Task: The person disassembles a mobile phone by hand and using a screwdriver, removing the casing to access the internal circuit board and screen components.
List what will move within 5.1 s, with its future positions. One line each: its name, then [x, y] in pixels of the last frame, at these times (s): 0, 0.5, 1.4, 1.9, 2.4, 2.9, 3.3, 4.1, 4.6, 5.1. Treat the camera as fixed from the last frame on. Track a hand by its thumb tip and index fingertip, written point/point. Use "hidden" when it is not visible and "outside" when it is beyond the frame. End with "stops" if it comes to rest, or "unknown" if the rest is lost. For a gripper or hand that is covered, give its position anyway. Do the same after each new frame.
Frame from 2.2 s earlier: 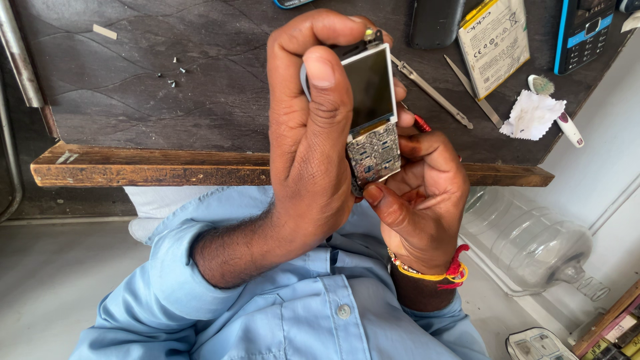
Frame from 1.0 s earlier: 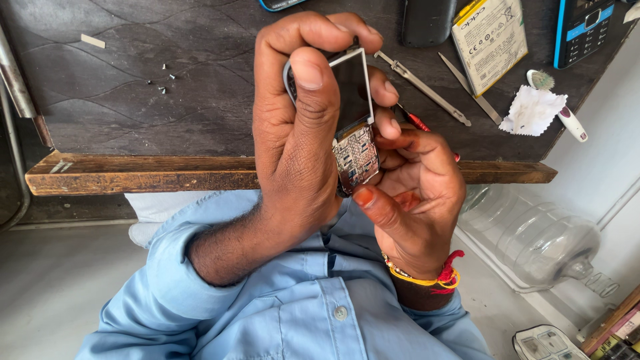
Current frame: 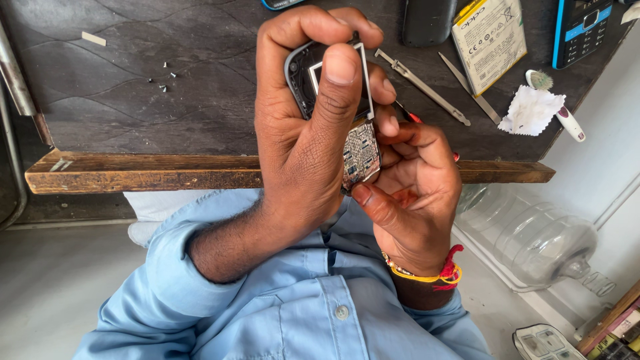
opened keypad phone with exposed screen and circuit board: [360, 122] [351, 117] [380, 139] [389, 167] [412, 194] [428, 190] [433, 193] [409, 148] [393, 153] [360, 142]
left hand: [340, 66]/[339, 73] [331, 59]/[332, 40] [404, 142]/[415, 70] [422, 193]/[431, 135] [428, 221]/[446, 163] [409, 220]/[431, 157] [418, 210]/[438, 148] [386, 154]/[405, 80] [365, 123]/[375, 71] [378, 136]/[358, 63]
right hand: [358, 190]/[388, 136] [377, 173]/[374, 141] [391, 173]/[395, 145] [390, 190]/[402, 164] [436, 211]/[451, 169] [458, 198]/[479, 166] [448, 202]/[492, 158] [420, 178]/[466, 136] [445, 149]/[446, 112] [405, 160]/[420, 115]

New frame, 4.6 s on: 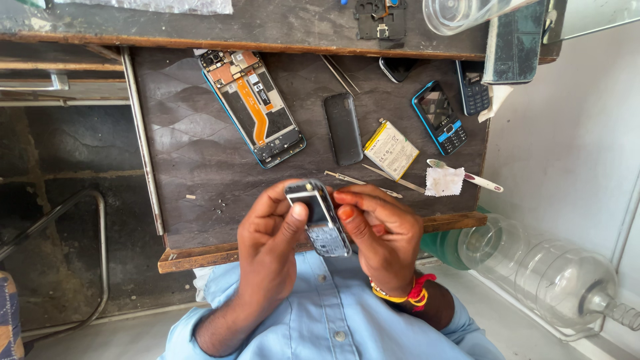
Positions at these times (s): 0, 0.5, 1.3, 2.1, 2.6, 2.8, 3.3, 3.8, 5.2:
opened keypad phone with exposed screen and circuit board: [319, 219] [302, 216] [301, 228] [302, 225] [303, 226] [300, 225] [301, 212] [291, 201] [294, 199]
left hand: [300, 207]/[305, 184] [307, 212]/[295, 182] [321, 228]/[305, 203] [321, 228]/[303, 198] [321, 231]/[308, 203] [319, 229]/[306, 197] [307, 212]/[296, 182] [291, 186]/[279, 157] [279, 195]/[282, 166]
right hand: [342, 212]/[340, 195] [324, 221]/[328, 199] [328, 212]/[331, 197] [327, 218]/[331, 191] [324, 221]/[322, 199] [325, 219]/[324, 199] [325, 215]/[321, 181] [314, 216]/[307, 197] [316, 219]/[322, 197]

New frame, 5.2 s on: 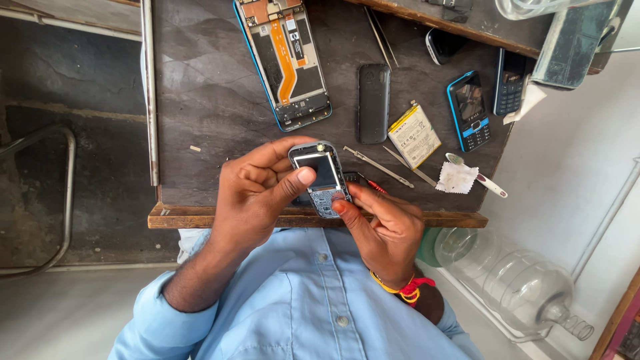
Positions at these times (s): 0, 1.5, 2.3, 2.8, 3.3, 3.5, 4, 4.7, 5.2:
opened keypad phone with exposed screen and circuit board: [321, 180] [328, 200] [325, 205] [326, 202] [311, 188] [306, 172] [305, 158] [296, 155] [292, 158]
black phone back cover: [373, 104] [373, 104] [373, 104] [373, 104] [373, 104] [373, 104] [405, 114] [321, 148] [313, 149]
left hand: [310, 174]/[314, 141] [316, 192]/[321, 169] [318, 202]/[320, 171] [325, 198]/[321, 152] [320, 173]/[314, 138] [292, 145]/[302, 125] [236, 128]/[295, 101] [251, 135]/[299, 105] [256, 132]/[302, 103]
right hand: [340, 204]/[349, 181] [339, 217]/[338, 190] [340, 223]/[343, 201] [340, 224]/[345, 200] [329, 209]/[324, 195] [359, 159]/[365, 145] [392, 127]/[401, 119] [308, 172]/[339, 118] [301, 168]/[328, 121]

